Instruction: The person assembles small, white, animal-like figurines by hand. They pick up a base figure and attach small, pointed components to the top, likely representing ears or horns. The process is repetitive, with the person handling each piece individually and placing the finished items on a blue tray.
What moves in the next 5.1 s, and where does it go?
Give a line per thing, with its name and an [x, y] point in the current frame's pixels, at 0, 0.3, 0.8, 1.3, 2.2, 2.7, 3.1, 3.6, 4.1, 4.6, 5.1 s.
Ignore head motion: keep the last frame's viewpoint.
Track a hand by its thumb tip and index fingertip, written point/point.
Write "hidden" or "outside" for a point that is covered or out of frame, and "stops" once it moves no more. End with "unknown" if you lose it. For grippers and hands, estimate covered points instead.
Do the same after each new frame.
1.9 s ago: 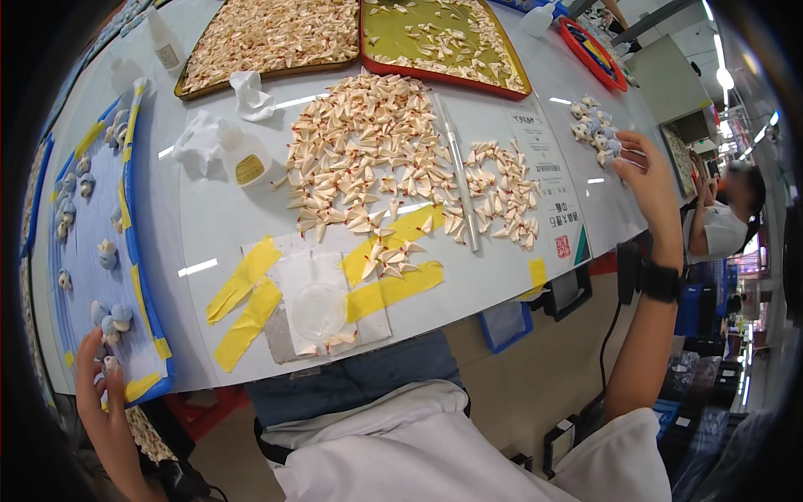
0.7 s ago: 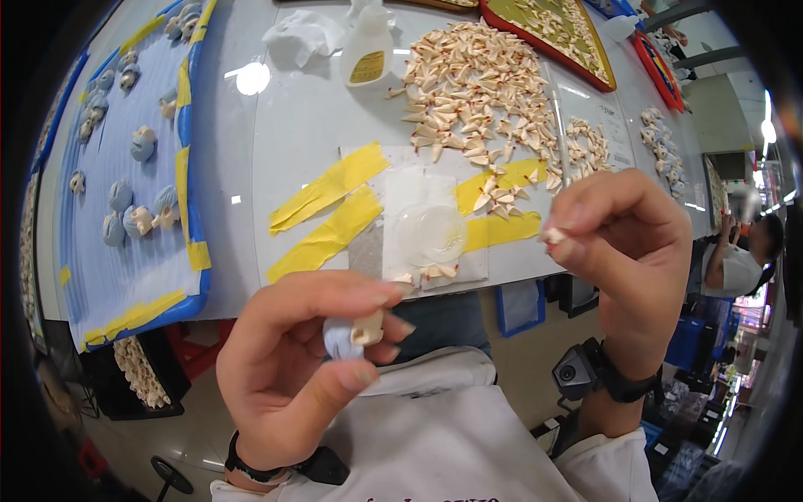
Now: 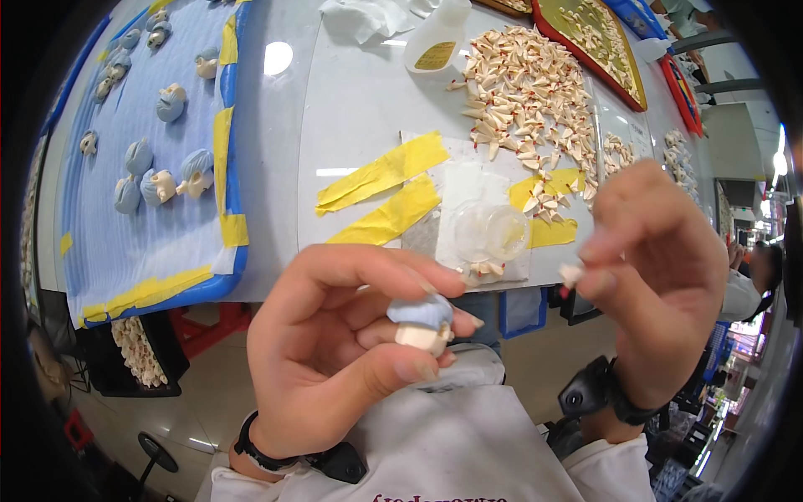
blue-haired figurine head: [420, 323] [451, 328] [490, 372] [464, 370] [443, 332] [420, 364] [444, 338] [477, 366] [466, 345] [685, 189] hidden
blue-haired figurine head: [158, 187] [158, 187] [158, 187] [158, 187] [158, 187] [158, 187] [158, 187] [158, 187] [158, 187] [158, 187] [192, 145]
small pointed cream ear piece: [571, 275] [587, 361] [511, 389] [486, 379] [438, 357] [440, 362] [442, 366] [444, 373] [431, 356] hidden hidden
small pointed cream ear piece: hidden hidden hidden hidden [620, 272] [554, 218] [516, 227] [514, 361] [505, 343] hidden hidden
left hand: [454, 366]/[400, 276] [496, 399]/[436, 300] [490, 399]/[479, 337] [478, 386]/[458, 323] [493, 395]/[437, 286] [457, 400]/[433, 344] [459, 421]/[431, 337] [505, 421]/[456, 306] [496, 412]/[448, 299] [132, 252]/[124, 189] [165, 187]/[162, 156]
right hand: [568, 289]/[601, 253] [593, 388]/[615, 332] [507, 399]/[557, 379] [562, 333]/[580, 342] [618, 289]/[627, 273] [561, 232]/[578, 215] [549, 241]/[553, 228] [507, 384]/[546, 361] [501, 397]/[564, 314] [680, 193]/[685, 180] [662, 239]/[664, 212]

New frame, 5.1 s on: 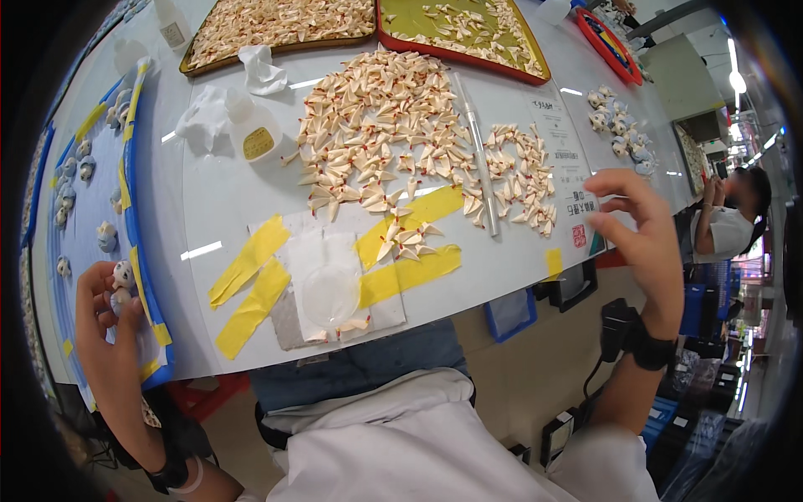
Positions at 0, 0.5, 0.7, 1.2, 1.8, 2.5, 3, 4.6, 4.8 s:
blue-haired figurine head: [122, 276] [164, 400] [229, 400] [241, 392] [261, 403] [314, 409] [329, 404] [303, 387] [303, 390]
small pointed cream ear piece: hidden hidden [578, 178] [555, 207] [490, 280] [364, 291] [372, 429] hidden hidden
left hand: [122, 300]/[114, 274] [176, 427]/[155, 359] [252, 414]/[219, 358] [260, 413]/[228, 358] [272, 446]/[252, 366] [325, 461]/[287, 393] [319, 463]/[295, 384] [332, 408]/[295, 369] [328, 411]/[299, 372]
right hand: [599, 220]/[595, 188] [557, 194]/[556, 186] [588, 169]/[584, 164] [590, 194]/[582, 188] [480, 285]/[484, 255] [396, 281]/[382, 268] [368, 419]/[384, 407] [475, 195]/[480, 188] [482, 198]/[479, 189]

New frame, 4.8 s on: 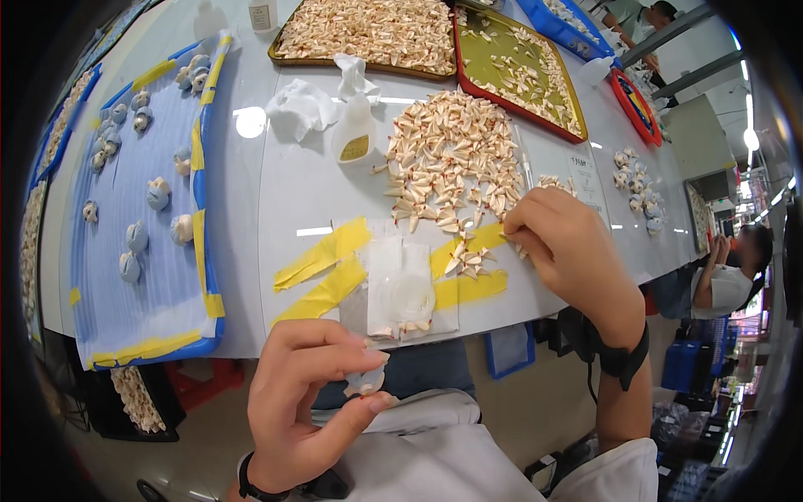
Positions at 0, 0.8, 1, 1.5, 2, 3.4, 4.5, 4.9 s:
blue-haired figurine head: [365, 376] [346, 380] [367, 379] [362, 383] [361, 382] [435, 381] [443, 391] [438, 395]
small pointed cream ear piece: [506, 235] [594, 247] [560, 271] [433, 298] [420, 392] hidden [464, 386] [459, 390]
left hand: [379, 401]/[366, 359] [371, 411]/[349, 351] [383, 422]/[362, 376] [387, 421]/[356, 368] [395, 440]/[359, 346] [411, 429]/[356, 313] [447, 425]/[427, 355] [437, 421]/[420, 357]
right hand: [527, 235]/[526, 227] [596, 255]/[602, 232] [558, 278]/[570, 259] [467, 292]/[465, 291] [430, 377]/[443, 373] [433, 412]/[434, 334] [449, 401]/[484, 380] [443, 403]/[475, 385]

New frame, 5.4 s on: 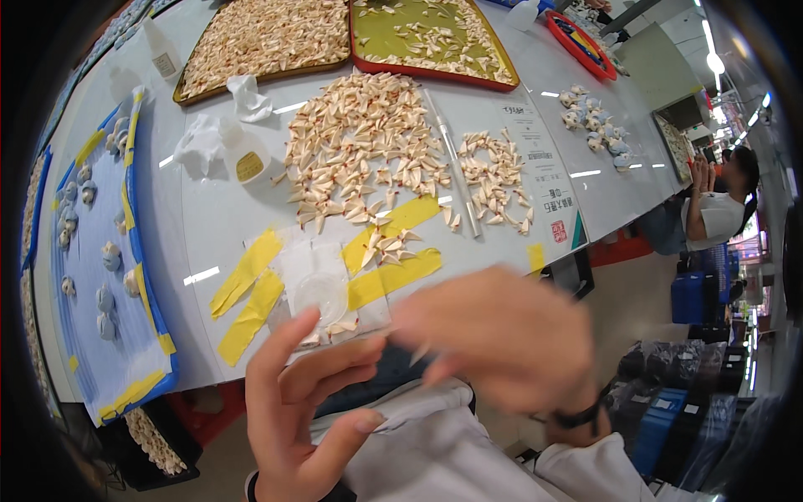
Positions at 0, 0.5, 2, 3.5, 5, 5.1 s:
blue-haired figurine head: [420, 351] [592, 117] hidden hidden hidden hidden
blue-haired figurine head: [105, 300] [105, 300] [152, 437] [275, 407] [329, 421] [325, 419]
small pointed cream ear piece: hidden hidden hidden [325, 314] [336, 425] [333, 423]
left hand: [374, 409]/[315, 322] [200, 400]/[178, 357] [205, 472]/[167, 420] [291, 456]/[261, 373] [348, 448]/[310, 397] [345, 444]/[309, 396]
right hand: [437, 360]/[415, 319] [592, 144]/[591, 115] [562, 155]/[555, 144] [335, 323]/[341, 304] [364, 409]/[327, 418] [361, 407]/[331, 414]

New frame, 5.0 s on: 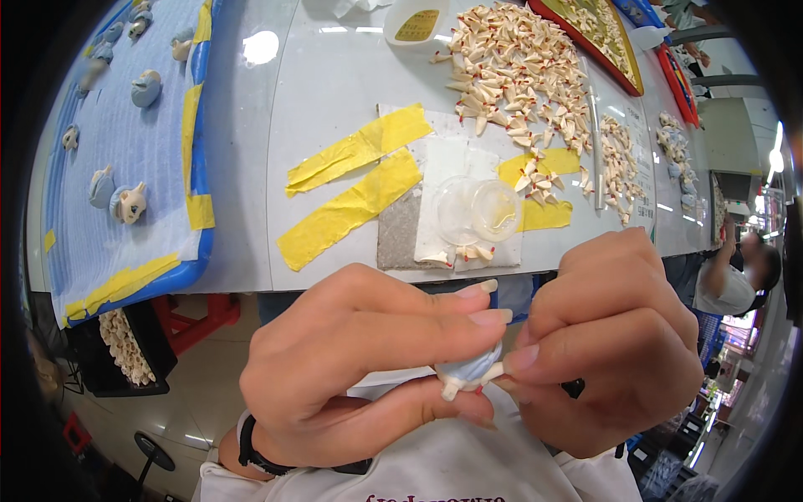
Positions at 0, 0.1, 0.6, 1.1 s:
blue-haired figurine head: [468, 365] [464, 362] [443, 347] [429, 330]
small pointed cream ear piece: [493, 371] [489, 368] [476, 354] [437, 349]
left hand: [476, 403]/[466, 329] [475, 398]/[465, 327] [457, 383]/[439, 312] [461, 386]/[429, 290]
right hand: [514, 353]/[523, 360] [510, 352]/[532, 354] [633, 200]/[637, 158] [589, 143]/[587, 127]

